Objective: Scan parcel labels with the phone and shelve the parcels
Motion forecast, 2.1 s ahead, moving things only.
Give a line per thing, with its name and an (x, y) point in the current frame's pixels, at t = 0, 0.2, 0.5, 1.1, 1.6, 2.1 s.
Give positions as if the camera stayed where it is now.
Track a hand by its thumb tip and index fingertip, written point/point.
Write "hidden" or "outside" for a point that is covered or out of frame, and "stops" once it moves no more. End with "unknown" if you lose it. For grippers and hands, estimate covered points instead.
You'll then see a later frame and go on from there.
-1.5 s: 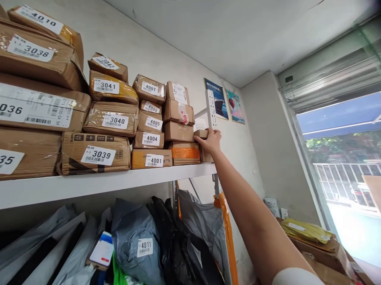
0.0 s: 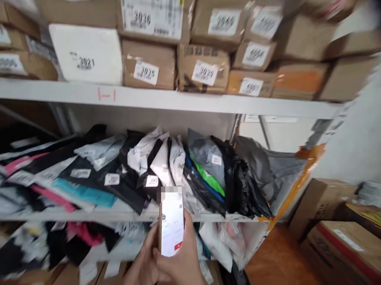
smartphone: (172, 222) (164, 252) (162, 266) (154, 270) stops
left hand: (144, 243)/(162, 224) (147, 249)/(163, 236) (142, 269)/(157, 250) (138, 276)/(150, 251) outside/(153, 250) outside/(146, 252)
right hand: (158, 252)/(177, 209) (161, 258)/(167, 236) (165, 249)/(163, 246) (163, 267)/(154, 252) (156, 278)/(152, 252) (159, 274)/(151, 253)

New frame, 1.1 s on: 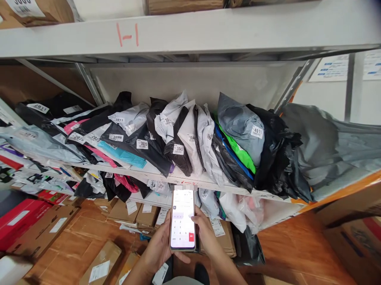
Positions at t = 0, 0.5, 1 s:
left hand: (170, 219)/(178, 204) (174, 236)/(180, 203) (174, 241)/(174, 203)
right hand: (191, 218)/(182, 205) (185, 223)/(180, 205) (188, 222)/(180, 205)

